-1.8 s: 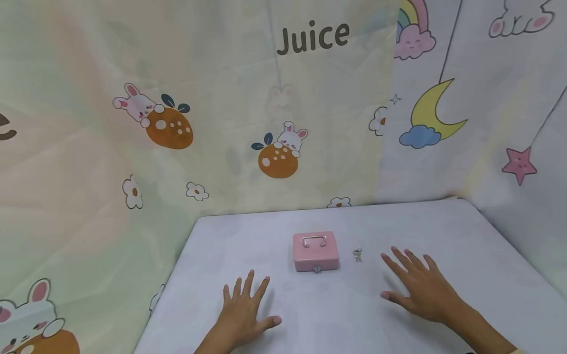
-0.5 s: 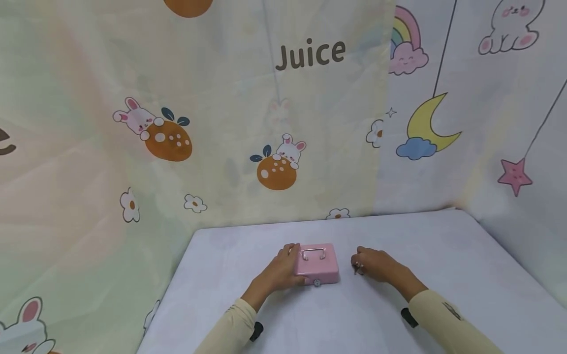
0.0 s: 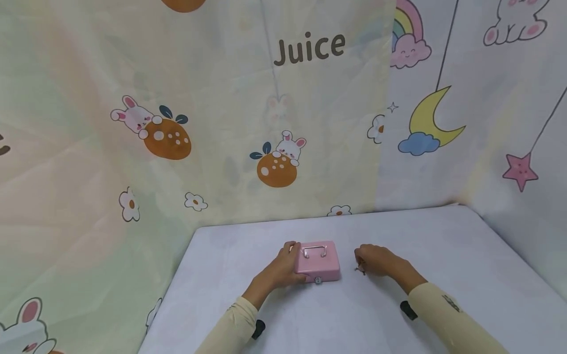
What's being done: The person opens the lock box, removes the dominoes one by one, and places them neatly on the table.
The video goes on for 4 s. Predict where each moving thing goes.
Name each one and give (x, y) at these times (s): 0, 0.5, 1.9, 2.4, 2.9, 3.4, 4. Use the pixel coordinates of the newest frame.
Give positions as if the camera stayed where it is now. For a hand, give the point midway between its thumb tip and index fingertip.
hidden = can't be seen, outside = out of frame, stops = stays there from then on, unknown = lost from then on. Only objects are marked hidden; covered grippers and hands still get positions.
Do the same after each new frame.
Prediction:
small silver keys on a ring: (361, 268) (362, 268) (325, 284) (321, 283) (319, 283) stops
right hand: (364, 270) (367, 271) (330, 293) (328, 293) (326, 296) stops

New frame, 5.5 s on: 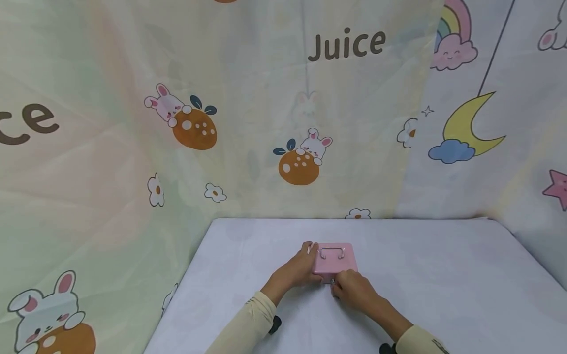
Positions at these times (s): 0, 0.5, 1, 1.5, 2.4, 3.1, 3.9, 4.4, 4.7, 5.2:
small silver keys on a ring: (333, 284) (334, 287) (335, 291) (335, 292) (336, 292) (336, 291) (339, 296) stops
right hand: (337, 294) (336, 296) (338, 296) (340, 296) (340, 297) (340, 297) (363, 289) (358, 272) (354, 268) (351, 266)

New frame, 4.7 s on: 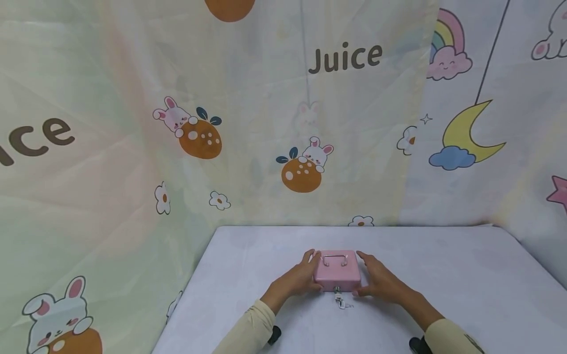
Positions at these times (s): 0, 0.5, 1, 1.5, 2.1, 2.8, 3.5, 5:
left hand: (324, 272) (324, 272) (324, 272) (325, 271) (325, 271) (325, 270) (326, 266) (319, 254)
right hand: (357, 274) (354, 272) (355, 273) (355, 273) (357, 272) (356, 272) (360, 267) (357, 257)

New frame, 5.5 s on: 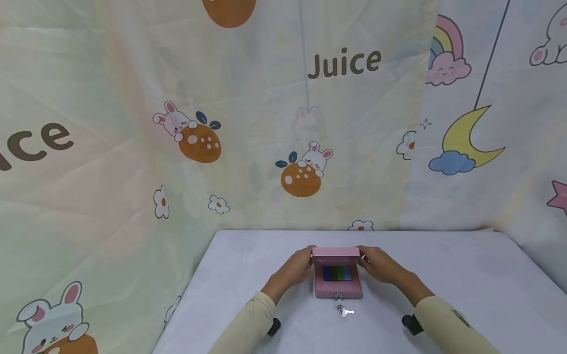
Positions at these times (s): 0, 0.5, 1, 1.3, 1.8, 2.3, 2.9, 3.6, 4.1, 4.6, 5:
left hand: (319, 255) (318, 252) (318, 252) (318, 251) (316, 251) (315, 256) (319, 269) (331, 279) stops
right hand: (356, 259) (356, 256) (355, 255) (355, 255) (356, 254) (359, 259) (356, 269) (337, 275) (330, 279) stops

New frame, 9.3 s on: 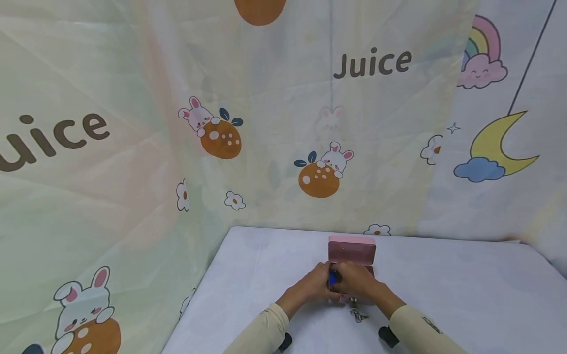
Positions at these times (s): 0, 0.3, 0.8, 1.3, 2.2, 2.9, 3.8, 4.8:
dark blue domino: (333, 278) (333, 278) (336, 277) (343, 275) (359, 277) (365, 277) (374, 277) (390, 285)
right hand: (333, 283) (333, 282) (336, 281) (342, 281) (356, 281) (363, 285) (373, 282) (390, 291)

